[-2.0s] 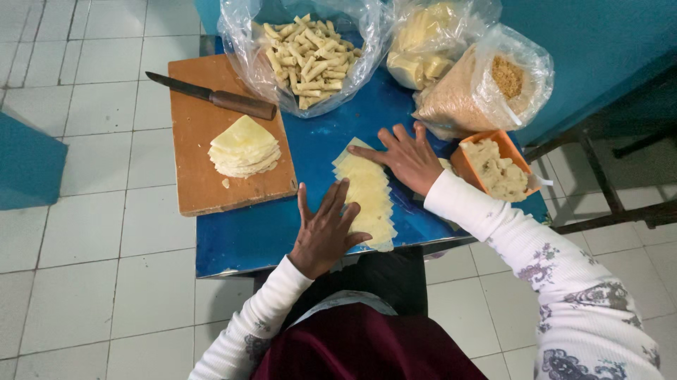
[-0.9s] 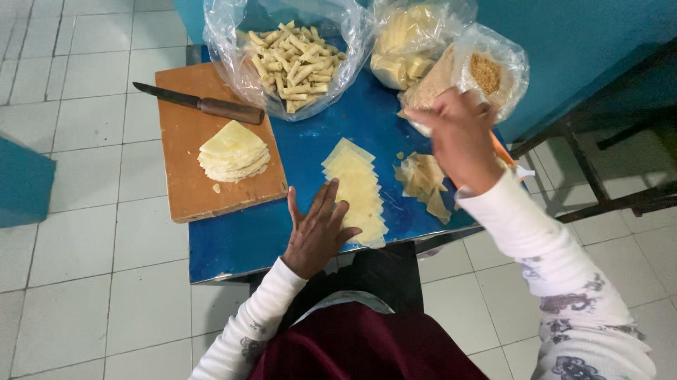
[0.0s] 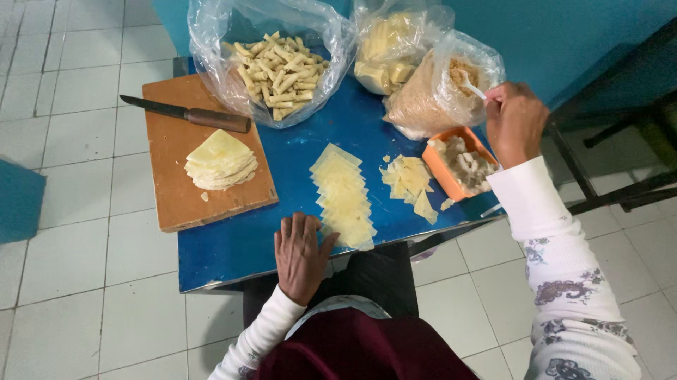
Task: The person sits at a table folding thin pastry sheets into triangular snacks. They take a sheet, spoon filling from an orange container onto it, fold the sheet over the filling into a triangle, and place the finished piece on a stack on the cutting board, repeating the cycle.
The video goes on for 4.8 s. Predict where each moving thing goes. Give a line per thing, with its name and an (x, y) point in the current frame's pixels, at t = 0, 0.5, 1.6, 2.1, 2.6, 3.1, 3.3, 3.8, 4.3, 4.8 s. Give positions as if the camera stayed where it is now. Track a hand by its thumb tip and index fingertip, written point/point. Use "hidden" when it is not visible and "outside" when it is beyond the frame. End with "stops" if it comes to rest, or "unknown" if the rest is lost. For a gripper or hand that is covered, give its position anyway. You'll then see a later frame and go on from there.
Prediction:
white plastic spoon: (475, 90) (482, 91) (391, 194) (367, 227) (369, 232) (465, 134) (473, 92) (476, 116) stops
left hand: (334, 236)/(318, 226) (326, 231)/(323, 230) (328, 231)/(321, 216) (326, 235)/(319, 213) (329, 238)/(324, 221) (330, 229)/(322, 210) (330, 230)/(321, 208) (343, 232)/(336, 210) (354, 253)/(345, 226) (355, 254)/(348, 230)
right hand: (483, 91)/(486, 92) (498, 100)/(497, 96) (423, 203)/(415, 198) (398, 233)/(396, 228) (410, 243)/(401, 237) (498, 161)/(500, 155) (495, 94)/(491, 88) (377, 234)/(380, 223) (375, 230)/(370, 222) (367, 235)/(366, 226)

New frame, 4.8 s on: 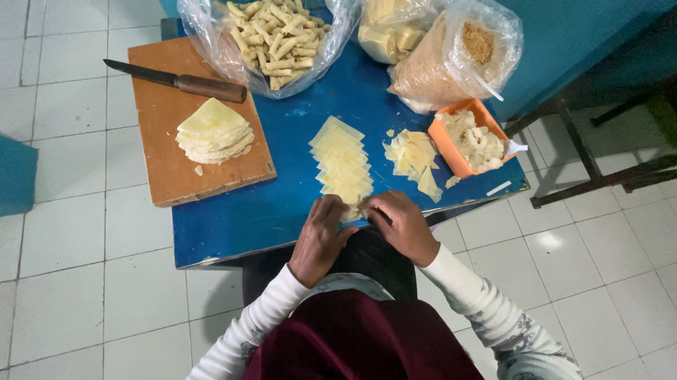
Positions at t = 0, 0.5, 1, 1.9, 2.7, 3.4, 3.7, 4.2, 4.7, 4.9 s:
white plastic spoon: (488, 87) (488, 87) (488, 87) (488, 87) (488, 87) (487, 85) (485, 79) (485, 76) (499, 62) (494, 63)
thin pastry sheet: (352, 212) (353, 204) (351, 206) (347, 201) (351, 174) hidden hidden hidden hidden hidden
left hand: (355, 232)/(348, 208) (344, 205)/(345, 204) (347, 205)/(346, 204) (345, 205)/(342, 196) (354, 231)/(352, 202) (336, 215)/(321, 203) (332, 211)/(323, 206) (324, 208)/(320, 208) (329, 209)/(323, 204) (330, 209)/(322, 200)
right hand: (368, 212)/(367, 204) (360, 205)/(357, 194) (354, 213)/(356, 204) (368, 209)/(353, 189) (356, 177)/(347, 144) (496, 64)/(503, 64) (493, 81)/(498, 74) (496, 73)/(495, 74) (513, 65)/(509, 64) (514, 75)/(510, 72)

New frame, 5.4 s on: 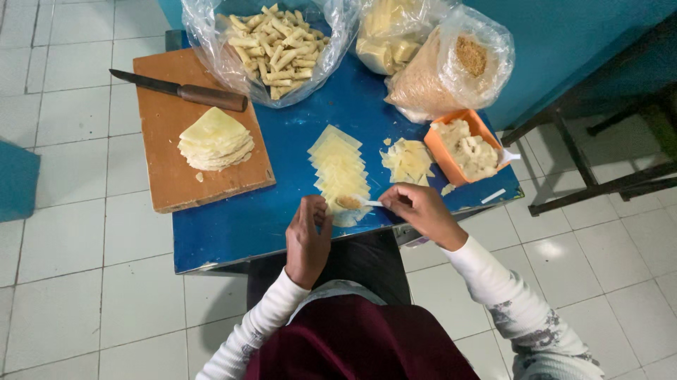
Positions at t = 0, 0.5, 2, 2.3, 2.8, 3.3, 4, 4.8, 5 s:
white plastic spoon: (364, 202) (357, 203) (477, 92) stops
left hand: (330, 215)/(322, 203) (331, 212)/(324, 198) (338, 222)/(337, 208) (337, 219)/(337, 209) (339, 219)/(341, 213) (335, 204)/(343, 200) (339, 207)/(338, 207) (338, 203)/(341, 199) (337, 206)/(335, 197)
right hand: (385, 202)/(382, 200) (378, 200)/(379, 195) (372, 210)/(375, 204) (369, 206)/(367, 200) (355, 215)/(354, 207) (349, 202)/(349, 195) (352, 213)/(351, 205) (357, 206)/(349, 193) (362, 215)/(347, 195)

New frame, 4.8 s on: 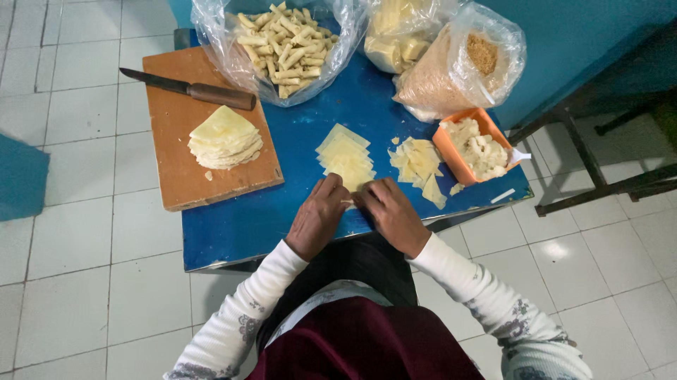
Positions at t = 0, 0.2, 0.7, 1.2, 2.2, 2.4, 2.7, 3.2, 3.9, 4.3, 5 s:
white plastic spoon: (489, 90) (489, 90) (489, 90) (489, 90) (482, 90) (490, 77) (506, 73) (392, 175) (375, 188) stops
thin pastry sheet: (351, 201) (347, 198) (354, 178) hidden hidden hidden hidden hidden hidden hidden hidden
left hand: (345, 202)/(348, 198) (344, 206)/(342, 196) (351, 228)/(351, 202) (352, 228)/(352, 202) (332, 207)/(328, 206) (328, 201)/(326, 201) (329, 199)/(326, 199) (338, 204)/(331, 191) (342, 204)/(334, 180) stops
right hand: (364, 206)/(357, 192) (370, 214)/(354, 194) (357, 183)/(336, 153) (298, 10)/outside (492, 92)/(494, 87) (505, 84)/(502, 79) (524, 88)/(520, 82) (422, 184)/(413, 181) (403, 188)/(400, 183) stops

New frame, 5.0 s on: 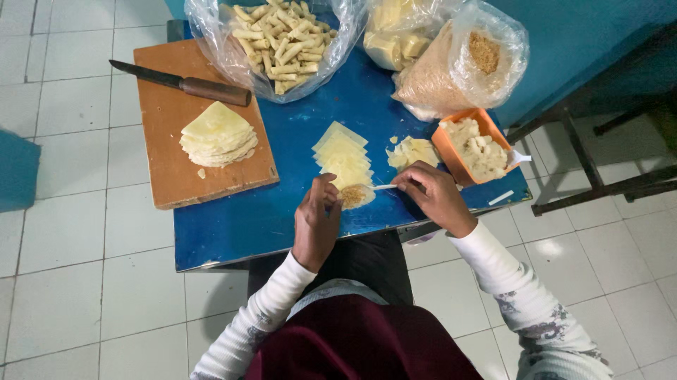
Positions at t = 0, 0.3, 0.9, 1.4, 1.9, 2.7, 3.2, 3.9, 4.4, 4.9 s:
white plastic spoon: (374, 188) (378, 185) (501, 64) (492, 82) stops
left hand: (338, 201)/(333, 177) (336, 201)/(334, 179) (337, 206)/(340, 185) (337, 210)/(339, 194) (344, 215)/(341, 193) (341, 199)/(343, 196) (343, 201)/(342, 195) (344, 192)/(344, 188) stops
right hand: (400, 186)/(397, 183) (401, 185)/(398, 181) (527, 76)/(523, 70) (376, 200)/(378, 189) (368, 199)/(365, 191) (361, 189)/(361, 184) (357, 200)/(356, 189) (355, 193)/(355, 185) (355, 193)/(356, 177) (353, 194)/(356, 185)

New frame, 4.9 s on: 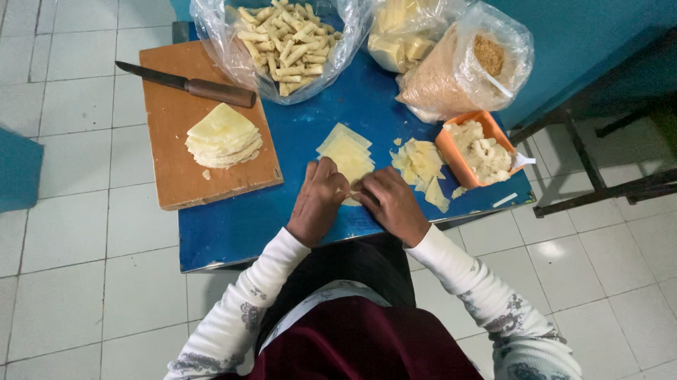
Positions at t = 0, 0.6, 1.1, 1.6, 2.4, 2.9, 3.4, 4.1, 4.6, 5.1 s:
white plastic spoon: (498, 84) (498, 84) (498, 84) (498, 84) (493, 76) (506, 77) (500, 80) (477, 103) (369, 185) (370, 184)
thin pastry sheet: (353, 189) (350, 182) (356, 169) hidden hidden hidden hidden hidden hidden hidden
left hand: (343, 191)/(344, 191) (343, 186)/(342, 177) (347, 214)/(348, 192) (346, 214)/(349, 191) (338, 196)/(335, 196) (337, 196)/(336, 184) (336, 196)/(333, 180) (339, 197)/(331, 177) stops
right hand: (356, 195)/(359, 187) (368, 196)/(357, 179) (358, 174)/(342, 143) (314, 4)/outside (505, 81)/(505, 78) (528, 90)/(522, 85) (518, 91)/(516, 85) (499, 117)/(492, 108) (398, 185)/(395, 179) (398, 183)/(395, 178)

